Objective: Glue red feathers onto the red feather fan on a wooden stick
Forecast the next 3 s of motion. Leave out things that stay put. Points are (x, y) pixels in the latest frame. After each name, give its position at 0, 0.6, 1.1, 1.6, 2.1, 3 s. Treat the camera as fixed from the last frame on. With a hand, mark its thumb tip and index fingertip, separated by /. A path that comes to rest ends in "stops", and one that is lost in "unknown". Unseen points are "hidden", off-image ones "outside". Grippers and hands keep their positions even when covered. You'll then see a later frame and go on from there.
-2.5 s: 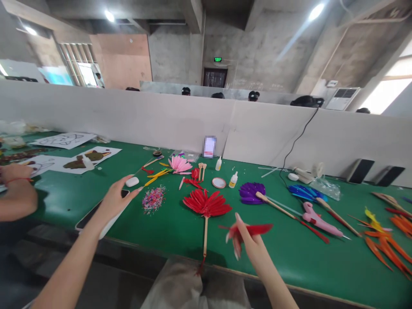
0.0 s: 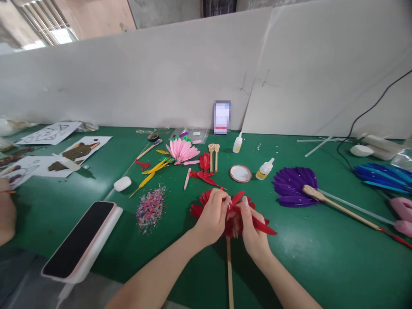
left hand: (226, 200)/(230, 206) (225, 199)/(231, 205) (226, 200)/(231, 206) (224, 200)/(230, 207) (228, 201)/(231, 207) (224, 197)/(230, 186)
right hand: (242, 199)/(241, 228) (248, 197)/(238, 221) (247, 196)/(235, 219) (249, 195)/(237, 220) stops

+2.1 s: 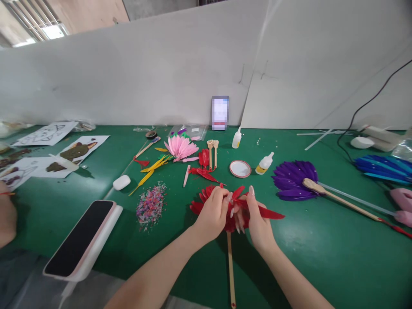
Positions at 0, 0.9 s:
left hand: (227, 196)/(231, 202) (223, 192)/(230, 182)

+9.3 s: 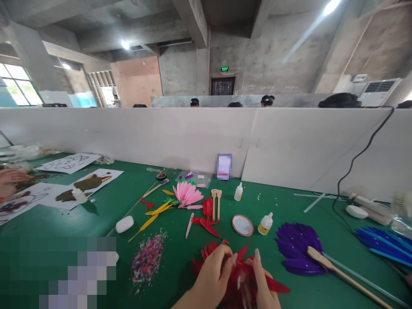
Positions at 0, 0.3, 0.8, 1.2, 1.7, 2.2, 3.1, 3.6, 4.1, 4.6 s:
loose red feather: (267, 281) (264, 281) (264, 281) (258, 259) (267, 270) (271, 274) (266, 256) (269, 250) (262, 254) (271, 255)
left hand: (230, 256)/(234, 262) (228, 251)/(233, 262) (230, 253)/(233, 264) (234, 251)/(232, 263) (236, 252)/(238, 263) (236, 253)/(238, 257) (230, 248)/(234, 245) (223, 242)/(226, 233) (225, 247)/(231, 238) (225, 246)/(230, 237)
right hand: (253, 260)/(244, 261) (250, 256)/(241, 263) (251, 256)/(242, 280) (256, 249)/(256, 285) (247, 252)/(250, 274) (254, 252)/(253, 277) (253, 248)/(243, 254) (258, 247)/(260, 267) (253, 251)/(259, 274) (261, 249)/(259, 268)

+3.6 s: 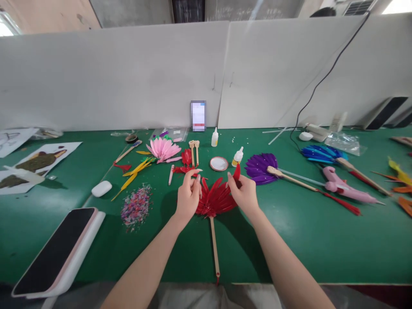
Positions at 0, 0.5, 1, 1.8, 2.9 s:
loose red feather: (236, 174) (230, 179) (237, 177) (244, 173) (251, 170)
right hand: (227, 175)/(229, 188) (224, 178)/(228, 192) (230, 175)/(229, 188) (237, 172)/(235, 183) (245, 168)/(242, 178)

